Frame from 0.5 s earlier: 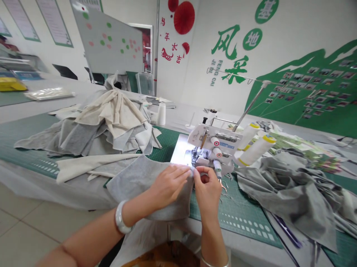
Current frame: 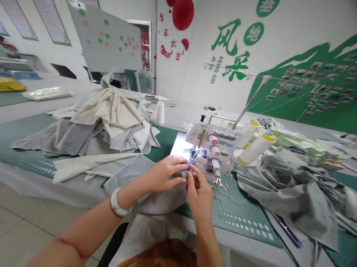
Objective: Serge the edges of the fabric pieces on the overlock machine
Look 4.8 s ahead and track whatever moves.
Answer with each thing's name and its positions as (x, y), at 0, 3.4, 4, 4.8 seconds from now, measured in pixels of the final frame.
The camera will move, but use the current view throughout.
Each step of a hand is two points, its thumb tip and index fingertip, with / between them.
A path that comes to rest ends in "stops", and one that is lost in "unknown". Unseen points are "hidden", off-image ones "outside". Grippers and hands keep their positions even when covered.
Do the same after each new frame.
grey fabric piece: (146, 182) (157, 188) (149, 186) (151, 190)
left hand: (185, 182)/(191, 169) (201, 122)/(201, 126) (185, 174)/(191, 167) (187, 184)/(193, 169)

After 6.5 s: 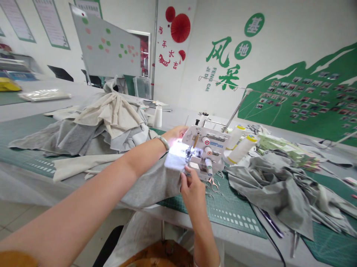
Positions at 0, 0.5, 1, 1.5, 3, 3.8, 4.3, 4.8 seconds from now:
grey fabric piece: (152, 184) (154, 184) (143, 178) (142, 174) (145, 170) (148, 168) (150, 166) (152, 164)
right hand: (184, 175)/(182, 168) (182, 178)/(184, 168) (181, 183)/(187, 170) (180, 183)/(179, 186) (184, 178)/(182, 186) (185, 178)/(182, 188) (185, 176)/(182, 185) (184, 173)/(181, 184)

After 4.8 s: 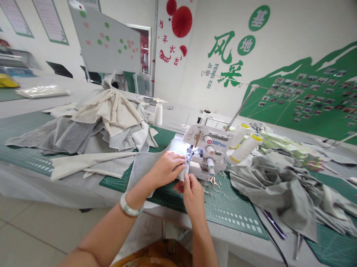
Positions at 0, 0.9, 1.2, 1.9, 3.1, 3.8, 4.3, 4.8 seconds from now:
grey fabric piece: (152, 163) (157, 167) (157, 169) (158, 172) (159, 190) (157, 191) stops
left hand: (184, 165)/(187, 162) (178, 161)/(186, 156) (178, 159)/(186, 154) (176, 158)/(183, 155) (147, 236)/(156, 234) (188, 126)/(185, 132) unknown
right hand: (185, 173)/(181, 184) (187, 173)/(188, 176) (178, 177)/(182, 166) (179, 177)/(183, 164) (183, 177)/(183, 163) (184, 178)/(181, 161) (182, 177)/(179, 162) (181, 177)/(180, 162)

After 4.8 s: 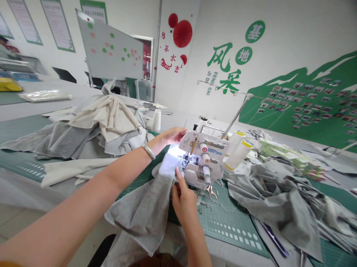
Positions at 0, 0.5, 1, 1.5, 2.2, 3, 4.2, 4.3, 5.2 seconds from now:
grey fabric piece: (149, 202) (153, 204) (153, 206) (148, 208) (150, 207) (151, 204) (151, 205) (151, 204) (155, 207)
right hand: (176, 185)/(176, 169) (178, 186)/(173, 175) (176, 190)/(168, 182) (169, 186)/(162, 181) (173, 190)/(165, 189) (177, 186)/(178, 181) (177, 186)/(177, 177) stops

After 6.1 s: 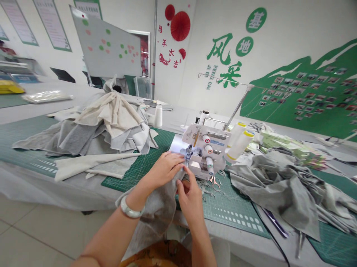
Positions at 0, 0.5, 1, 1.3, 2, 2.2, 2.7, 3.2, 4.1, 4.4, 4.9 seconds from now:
grey fabric piece: (163, 198) (163, 198) (163, 198) (165, 196) (167, 193) (168, 192) (170, 187) (170, 184) (173, 178) (174, 155) (173, 152)
right hand: (180, 181)/(182, 167) (180, 180)/(182, 166) (181, 179)/(178, 170) (183, 178)/(179, 170) (185, 176)/(182, 168) (184, 175)/(181, 167) (183, 175)/(181, 167) (182, 175)/(181, 166) stops

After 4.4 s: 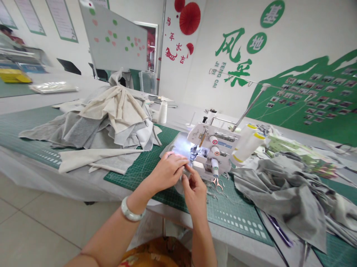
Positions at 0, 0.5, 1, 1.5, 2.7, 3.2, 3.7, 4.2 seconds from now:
grey fabric piece: (178, 154) (178, 151) (178, 150) (179, 150) (178, 149) (178, 147) stops
left hand: (183, 167)/(191, 164) (182, 165)/(188, 164) (179, 164)/(187, 163) (176, 165)/(188, 162) (186, 164)/(190, 166) (185, 161)/(188, 163) (185, 158)/(187, 161) (185, 157)/(187, 159)
right hand: (184, 175)/(184, 165) (184, 175)/(184, 164) (184, 175)/(183, 165) (183, 175)/(182, 164) (178, 181)/(180, 168) (177, 180)/(180, 167) (177, 177)/(180, 164) (178, 177)/(181, 163)

